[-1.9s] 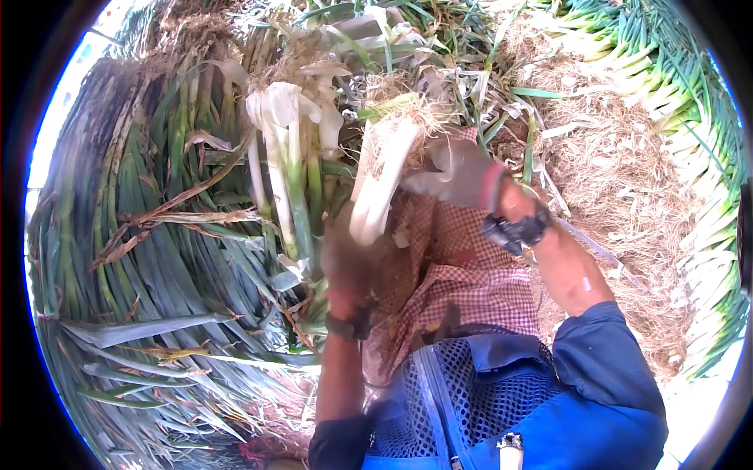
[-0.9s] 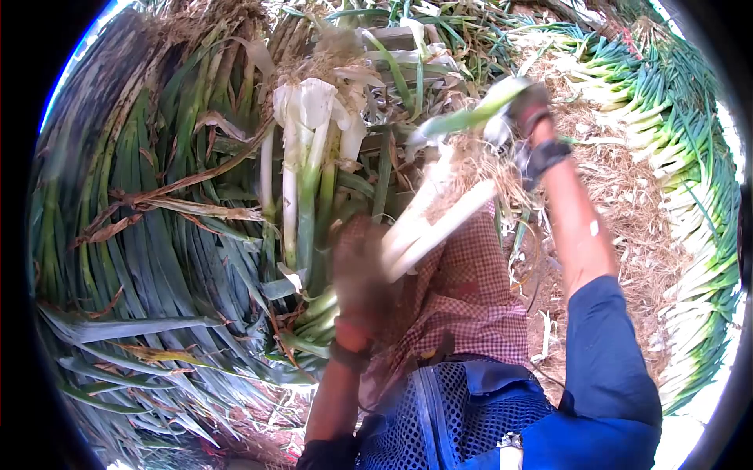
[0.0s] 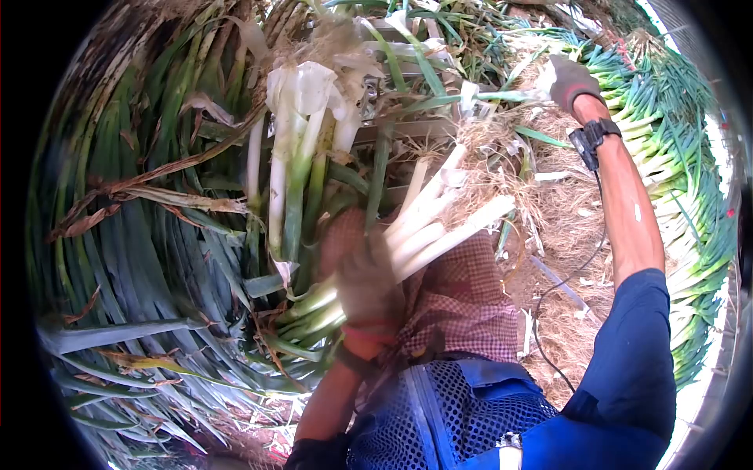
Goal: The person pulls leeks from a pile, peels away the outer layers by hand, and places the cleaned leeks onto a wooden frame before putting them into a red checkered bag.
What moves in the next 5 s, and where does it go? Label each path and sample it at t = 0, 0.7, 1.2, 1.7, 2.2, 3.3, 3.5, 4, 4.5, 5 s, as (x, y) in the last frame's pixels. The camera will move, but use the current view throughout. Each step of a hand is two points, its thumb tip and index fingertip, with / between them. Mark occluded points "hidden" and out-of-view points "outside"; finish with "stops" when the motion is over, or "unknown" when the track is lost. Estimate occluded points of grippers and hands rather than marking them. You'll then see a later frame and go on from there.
bunch of leeks: (402, 247) (396, 245) (362, 229) (361, 236) (366, 236) (382, 303) (392, 296) (397, 305) (409, 297) (411, 288)
left hand: (398, 261)/(372, 225) (397, 257)/(364, 216) (373, 248)/(356, 213) (383, 262)/(369, 214) (392, 281)/(366, 218) (388, 331)/(407, 278) (406, 324)/(415, 264) (389, 258)/(398, 247) (420, 251)/(433, 237) (441, 301)/(443, 267)
right hand: (552, 77)/(548, 57) (559, 76)/(556, 74) (481, 193)/(476, 176) (388, 225)/(380, 217) (415, 274)/(392, 277) (404, 270)/(410, 263) (410, 265)/(409, 261) (436, 272)/(432, 264) (443, 246)/(448, 233) (432, 246)/(438, 238)

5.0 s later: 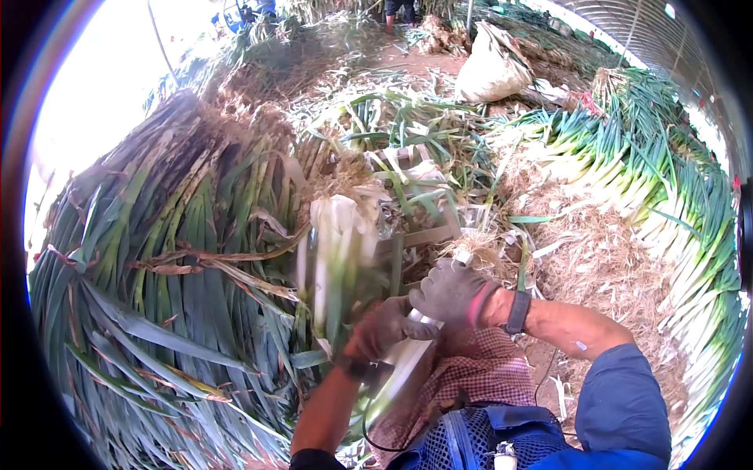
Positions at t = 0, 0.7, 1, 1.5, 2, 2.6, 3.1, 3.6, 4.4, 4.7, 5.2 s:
bunch of leeks: (418, 329) (510, 132) (565, 150) (579, 173) (604, 194) (604, 225) (595, 217) (592, 218) (582, 235) (608, 243) (676, 260)
loose green leek leaf: hidden hidden hidden hidden hidden hidden hidden hidden (660, 420) (613, 390) (527, 334)
left hand: (437, 331)/(439, 313) (271, 318)/(277, 306) (391, 280)/(391, 269) (460, 254)/(450, 256) (447, 246)/(439, 209) (512, 237)/(519, 208) (328, 259)/(324, 262) (498, 265)/(481, 255) (597, 412)/(590, 408) (616, 294)/(610, 313) (557, 244)/(574, 196)
right hand: (429, 299)/(432, 294) (656, 73)/(650, 54) (688, 110)/(684, 89) (720, 134)/(711, 111) (732, 162)/(726, 144) (707, 185)/(704, 173) (712, 192)/(708, 178) (722, 202)/(714, 171) (688, 202)/(683, 181) (706, 230)/(707, 217) (714, 281)/(713, 269)

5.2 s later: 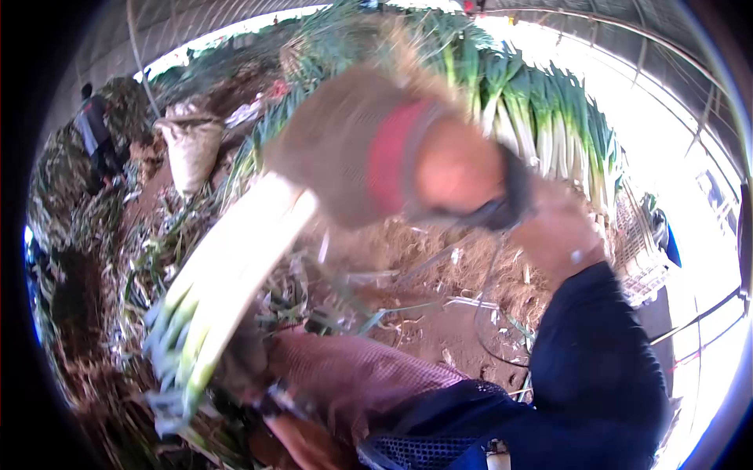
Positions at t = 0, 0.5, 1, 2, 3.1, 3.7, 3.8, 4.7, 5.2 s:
bunch of leeks: (224, 282) (239, 297) (448, 41) hidden hidden hidden hidden hidden hidden
bunch of leeks with loose skins: hidden hidden hidden (217, 449) (247, 464) (256, 468) (256, 467) outside (248, 466)
left hand: (194, 356)/(183, 297) (170, 341)/(165, 305) (432, 55)/(415, 54) (238, 426)/(235, 427) outside outside outside outside outside
right hand: (353, 172)/(335, 166) (330, 228)/(329, 217) (460, 104)/(468, 105) (431, 159)/(432, 159) (164, 289)/(170, 285) (219, 395)/(215, 390) (182, 309)/(191, 309) (232, 459)/(238, 448) (202, 433)/(208, 433)

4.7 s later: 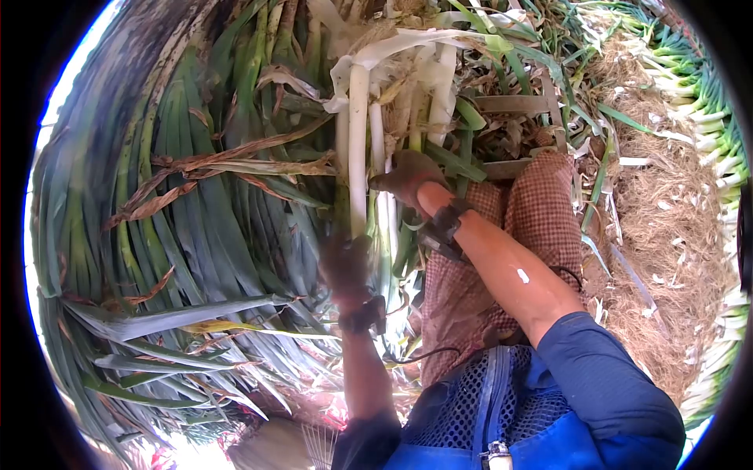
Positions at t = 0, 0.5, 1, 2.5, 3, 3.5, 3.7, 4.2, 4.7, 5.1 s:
bunch of leeks with loose skins: (367, 211) (386, 210) (401, 206) (442, 193) (456, 198) (459, 213) (459, 234) (495, 245) (504, 237) (517, 252)
left hand: (361, 237)/(348, 230) (374, 237)/(367, 229) (418, 215)/(404, 200) (404, 202)/(386, 186) (418, 226)/(412, 209) (442, 247)/(425, 214) (475, 265)/(414, 212) (517, 263)/(461, 205) (520, 264)/(459, 211) (527, 266)/(480, 239)
right hand: (375, 180)/(395, 175) (420, 139)/(418, 142) (441, 124)/(439, 114) (437, 199)/(424, 192) (438, 225)/(425, 209) (444, 241)/(434, 218) (447, 241)/(437, 221) (504, 236)/(482, 208) (516, 237)/(490, 222) (493, 236)/(502, 154)

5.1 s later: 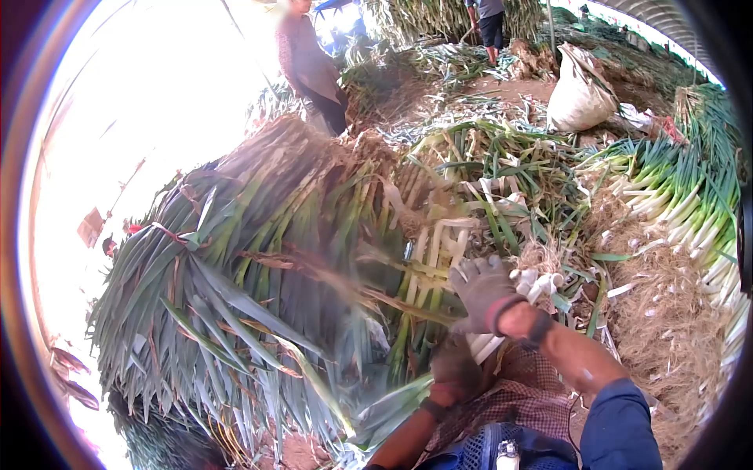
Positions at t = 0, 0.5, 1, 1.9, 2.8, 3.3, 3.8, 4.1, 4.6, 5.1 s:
bunch of leeks with loose skins: (485, 343) (494, 349) (463, 350) (444, 312) (447, 330) (441, 340) (434, 325) (450, 327) (438, 331) (430, 334)
handful of pale leek skins: hidden hidden hidden hidden (547, 246) (600, 208) (576, 226) (566, 232) hidden hidden
left hand: (492, 353)/(461, 335) (498, 358)/(467, 329) (490, 368)/(472, 337) (463, 343)/(463, 316) (456, 359)/(445, 329) (449, 367)/(440, 341) (445, 355)/(446, 341) (453, 358)/(457, 343) (456, 344)/(452, 330) (440, 357)/(448, 337)
right hand: (456, 314)/(459, 273) (473, 330)/(481, 320) (611, 207)/(613, 209) (502, 251)/(508, 214) (548, 236)/(538, 224) (612, 212)/(616, 207) (598, 208)/(600, 190) (498, 263)/(508, 249) (488, 310)/(486, 294) (573, 220)/(593, 197)

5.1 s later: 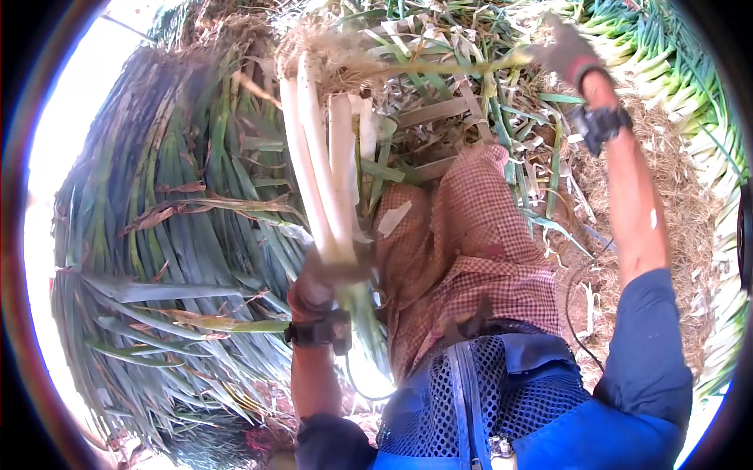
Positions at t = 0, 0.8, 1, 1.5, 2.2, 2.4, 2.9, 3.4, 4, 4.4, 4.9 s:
bunch of leeks with loose skins: (337, 235) (360, 229) (362, 218) (365, 211) (355, 189) (337, 196) (334, 213) (415, 208) (443, 223) (443, 215) (484, 37)
left hand: (359, 266)/(365, 231) (377, 254)/(382, 231) (375, 239)/(379, 221) (370, 234)/(384, 219) (360, 208)/(370, 179) (347, 206)/(356, 188) (342, 230)/(350, 211) (428, 214)/(399, 199) (432, 228)/(424, 223) (434, 223)/(422, 213) (339, 208)/(304, 175)
right hand: (519, 42)/(544, 18) (388, 154)/(396, 143) (386, 131)/(393, 124) (386, 133)/(388, 124) (385, 169)/(392, 169) (481, 10)/(502, 17) (370, 115)/(361, 80) (486, 84)/(459, 19) (491, 81)/(508, 81) (460, 196)/(419, 181) unknown

